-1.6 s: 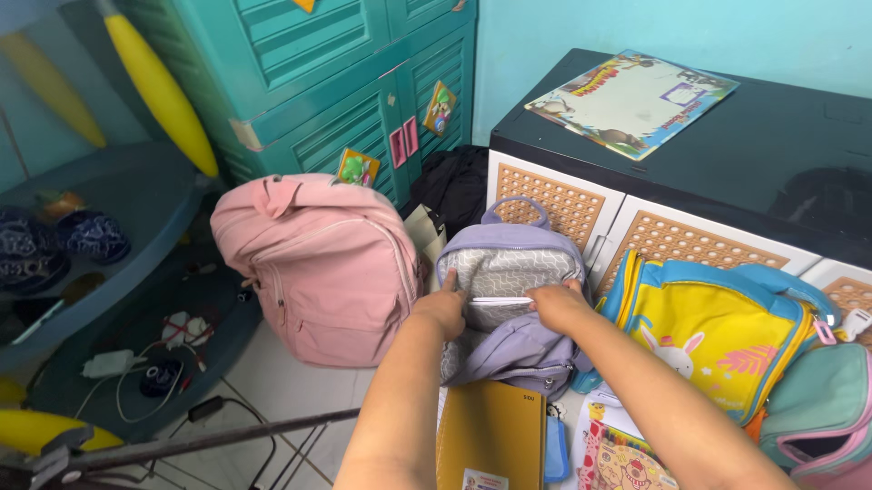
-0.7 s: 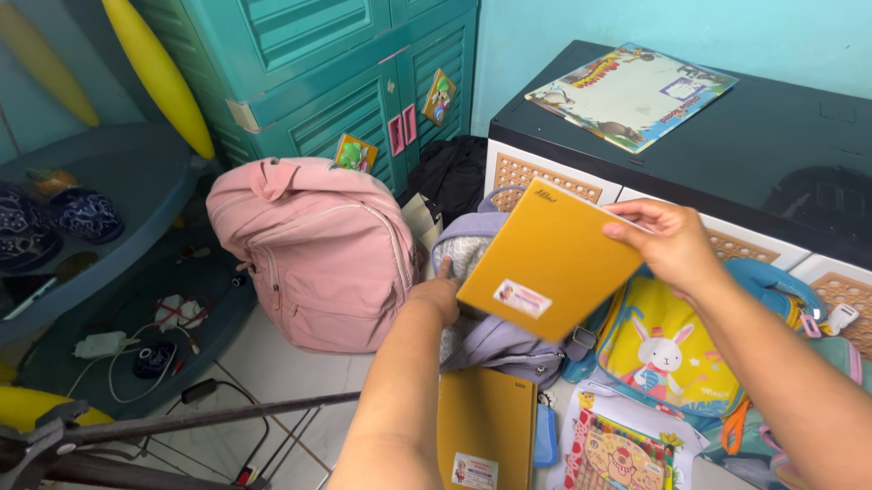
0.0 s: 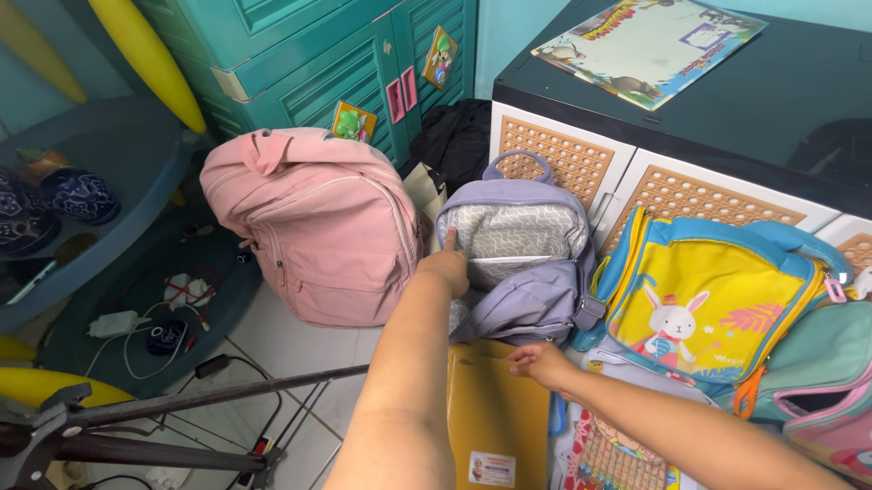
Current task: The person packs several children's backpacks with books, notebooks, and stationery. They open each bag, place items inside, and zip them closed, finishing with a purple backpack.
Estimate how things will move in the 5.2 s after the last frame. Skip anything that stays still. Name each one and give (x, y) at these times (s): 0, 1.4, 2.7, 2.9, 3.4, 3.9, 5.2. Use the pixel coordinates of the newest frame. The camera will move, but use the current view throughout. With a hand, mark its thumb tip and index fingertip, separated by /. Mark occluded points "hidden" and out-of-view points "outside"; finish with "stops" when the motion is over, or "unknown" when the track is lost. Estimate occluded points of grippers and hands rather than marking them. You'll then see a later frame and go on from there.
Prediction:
mustard notebook with blue cartoon sticker: (518, 260) (512, 257) (514, 236) (536, 203) (515, 412) (489, 416) (488, 404)
left hand: (456, 282)/(465, 251) (473, 274)/(472, 253) (470, 289)/(472, 262) (466, 286)/(470, 257) (461, 279)/(467, 254) (468, 281)/(474, 258) (494, 268)/(500, 259)
right hand: (511, 370)/(507, 362) (539, 265)/(542, 254) (542, 214)/(542, 209) (593, 192)/(595, 179) (531, 348)/(518, 337) (494, 353)/(494, 341) (533, 283)/(545, 221)

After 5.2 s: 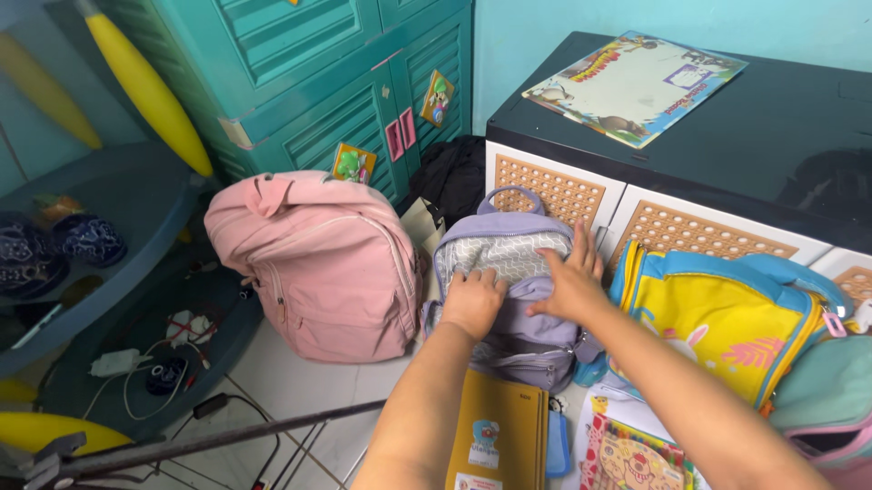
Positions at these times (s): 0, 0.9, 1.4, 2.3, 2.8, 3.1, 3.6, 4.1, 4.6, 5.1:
lavender backpack with patterned lining: (510, 297) (532, 283) (518, 278) stops
pink and mint bunny backpack: (831, 408) (831, 408) (831, 408) outside outside outside outside outside outside outside
left hand: (492, 298)/(497, 289) (492, 261)/(484, 246) (482, 279)/(470, 267) (588, 388)/(580, 365) (725, 463)/(734, 435) (765, 477)/(771, 441) (824, 480)/(817, 436) (859, 470)/(854, 460) outside outside
right hand: (531, 313)/(541, 250) (578, 263)/(596, 249) (591, 275)/(581, 233) outside outside outside outside outside outside outside

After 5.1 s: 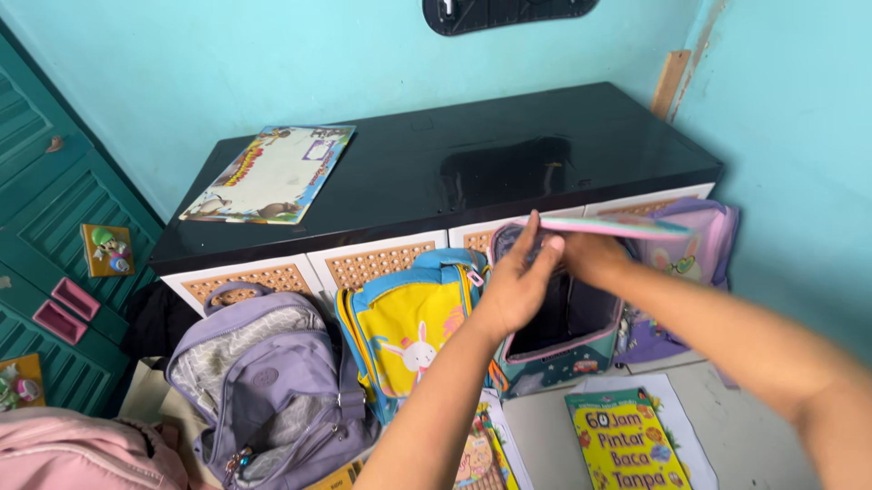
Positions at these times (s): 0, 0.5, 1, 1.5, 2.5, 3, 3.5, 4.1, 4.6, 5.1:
pink and mint bunny backpack: (561, 302) (576, 293) (586, 289) (588, 302) (594, 291) (585, 302) (575, 302) (579, 285) (576, 288) (582, 298)
yellow reading workbook: (625, 445) (625, 445) (625, 445) (625, 445) (643, 462) (657, 453) (604, 252) (581, 279) (603, 248) (603, 248)
small pink booklet: hidden hidden hidden hidden hidden hidden (638, 462) (638, 462) (638, 462) (638, 482)
left hand: (558, 245)/(533, 214) (555, 261)/(541, 228) (561, 256)/(549, 226) (569, 270)/(559, 230) (576, 315)/(583, 266) (552, 295)/(582, 252) (540, 286)/(565, 241) (544, 285)/(568, 232) (551, 295)/(572, 245) (543, 296)/(572, 246)
right hand: (554, 247)/(547, 239) (543, 246)/(542, 235) (549, 279)/(545, 255) (569, 318)/(551, 295) (619, 445)/(609, 397) (636, 445)/(630, 413) (616, 297)/(590, 285) (542, 291)/(530, 273) (585, 337)/(576, 327) outside/(625, 435)

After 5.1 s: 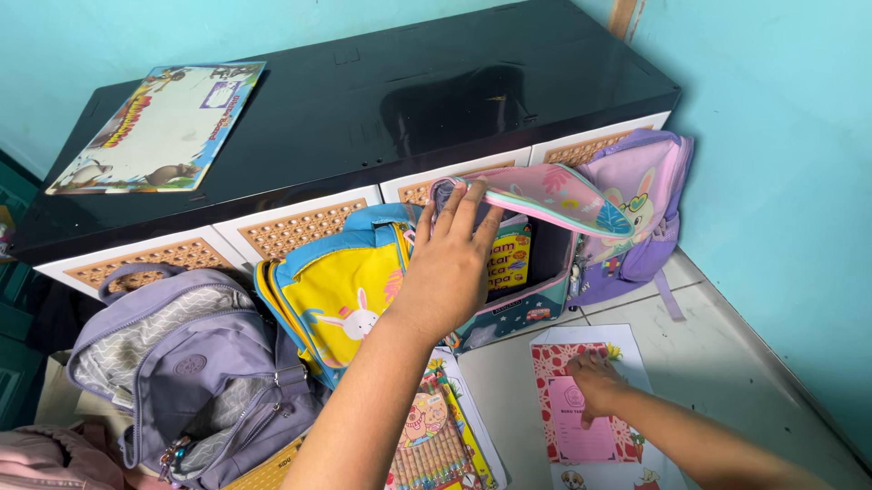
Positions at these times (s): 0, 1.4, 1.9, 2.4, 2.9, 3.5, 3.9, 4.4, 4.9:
small pink booklet: (580, 418) (495, 269) (501, 271) (501, 271) (501, 271) hidden hidden hidden hidden
red patterned book: (585, 403) (585, 403) (585, 403) (587, 401) (585, 396) (509, 256) (491, 269) stops
white picture worksheet: (631, 429) (631, 429) (631, 429) (631, 429) (631, 429) (631, 429) (631, 429) (631, 429) (582, 426)
left hand: (470, 260)/(497, 201) (463, 260)/(487, 205) (468, 264)/(492, 216) (460, 256)/(477, 198) (463, 252)/(476, 192) (464, 252)/(475, 192) (463, 251)/(473, 192) (456, 252)/(470, 194) (455, 247)/(467, 188)
right hand: (587, 428)/(570, 367) (501, 266)/(499, 267) (551, 318)/(549, 310) (577, 395)/(570, 346) (585, 369)/(587, 345) (523, 236)/(502, 232) (490, 259)/(476, 248) (597, 326)/(601, 309) (593, 403)/(613, 391)

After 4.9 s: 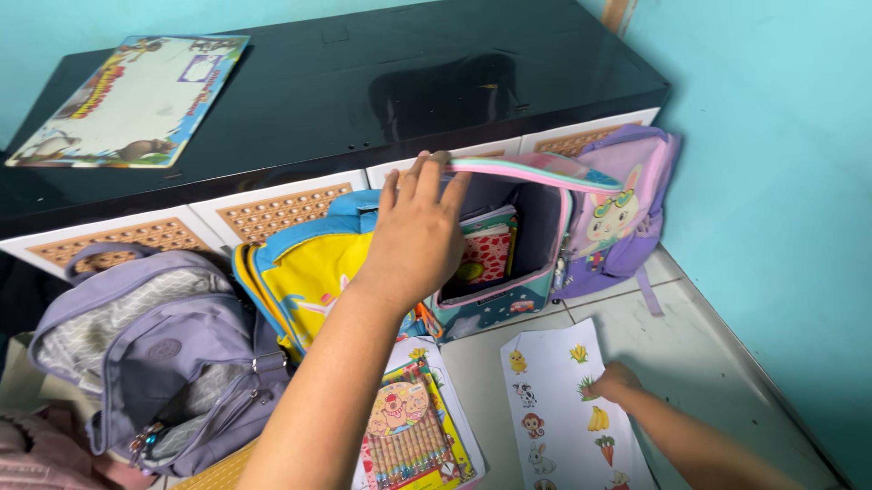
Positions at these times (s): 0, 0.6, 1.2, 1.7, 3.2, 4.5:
pink and mint bunny backpack: (493, 248) (479, 247) (497, 242) (497, 238) (513, 224) (504, 244)
white picture worksheet: (570, 411) (573, 256) (517, 217) (504, 234) (509, 201) hidden
left hand: (448, 230)/(461, 168) (447, 207)/(462, 149) (455, 214)/(462, 150) (446, 216)/(463, 152) (449, 210)/(466, 147) (446, 330)/(457, 311)
right hand: (578, 392)/(597, 380) (603, 254)/(604, 233) (523, 217)/(530, 192) (509, 237)/(519, 224) (492, 286)/(489, 293) (592, 221)/(589, 220)

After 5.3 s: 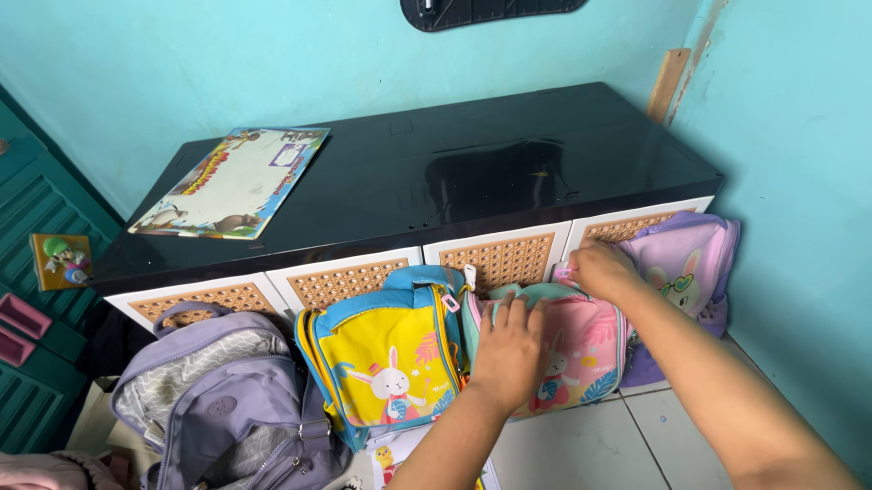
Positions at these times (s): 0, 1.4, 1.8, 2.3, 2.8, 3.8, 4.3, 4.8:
left hand: (542, 348)/(540, 298) (552, 305)/(563, 281) (518, 352)/(501, 317) (500, 391)/(504, 403) (494, 390)/(491, 402) (515, 426)/(504, 414) (518, 406)/(521, 407) (528, 418)/(528, 432)
right hand: (572, 273)/(574, 267) (641, 395)/(632, 385) (629, 387)/(625, 375) (610, 386)/(617, 384) (529, 419)/(532, 417) (512, 420)/(496, 408) (496, 419)/(487, 413) (498, 332)/(498, 325)

